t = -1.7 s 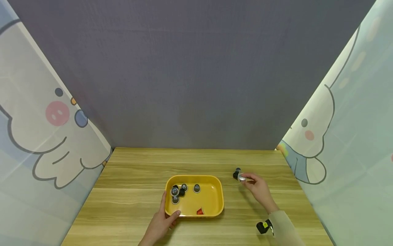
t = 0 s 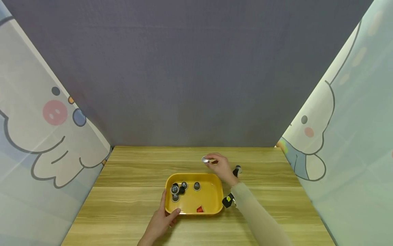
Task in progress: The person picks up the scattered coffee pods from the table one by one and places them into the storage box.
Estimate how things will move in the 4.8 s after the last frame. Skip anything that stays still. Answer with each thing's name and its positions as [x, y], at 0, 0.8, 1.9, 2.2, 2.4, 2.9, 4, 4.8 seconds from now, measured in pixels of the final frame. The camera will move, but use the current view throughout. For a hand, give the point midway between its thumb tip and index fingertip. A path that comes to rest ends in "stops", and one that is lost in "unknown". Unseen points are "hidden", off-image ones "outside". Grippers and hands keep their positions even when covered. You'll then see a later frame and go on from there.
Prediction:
dark coffee pod with silver lid: [206, 160] [194, 165] [185, 208] stops
right hand: [204, 164] [191, 170] [186, 191] [186, 190] [186, 188] [190, 178] [222, 169] [240, 176]

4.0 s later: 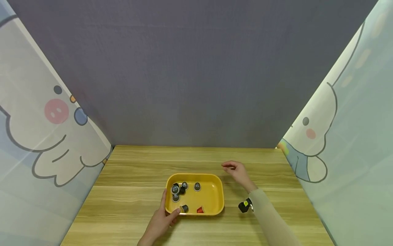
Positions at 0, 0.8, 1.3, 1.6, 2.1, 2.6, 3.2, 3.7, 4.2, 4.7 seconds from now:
right hand: [223, 169] [240, 177] [238, 178] [238, 177] [239, 178] [235, 179] [230, 180] [233, 180] [236, 176] [236, 171]

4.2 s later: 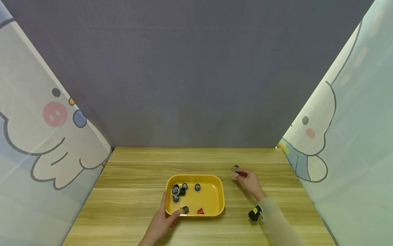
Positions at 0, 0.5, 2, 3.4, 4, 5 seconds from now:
black coffee pod: [235, 175] [235, 171] [208, 162] [189, 178] [187, 188] [189, 195]
right hand: [237, 177] [236, 172] [207, 164] [185, 183] [185, 194] [186, 193]

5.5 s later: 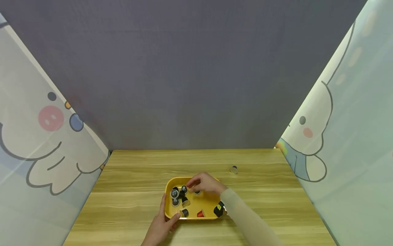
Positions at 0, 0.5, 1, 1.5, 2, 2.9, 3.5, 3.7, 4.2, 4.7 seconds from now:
right hand: [187, 193] [195, 186] [209, 178] [225, 173] [237, 168] [234, 173] [236, 175] [237, 174] [238, 171] [237, 167]

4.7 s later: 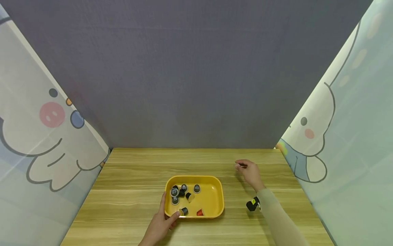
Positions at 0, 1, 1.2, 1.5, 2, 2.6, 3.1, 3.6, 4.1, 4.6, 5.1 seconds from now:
gray coffee pod: [238, 166] [223, 158] [219, 156] [213, 156] [202, 161] [196, 170] [189, 180] [184, 192] [183, 195] [180, 202] [180, 202]
right hand: [237, 166] [221, 159] [217, 157] [211, 157] [200, 163] [192, 173] [185, 184] [180, 196] [180, 200] [180, 196] [181, 190]

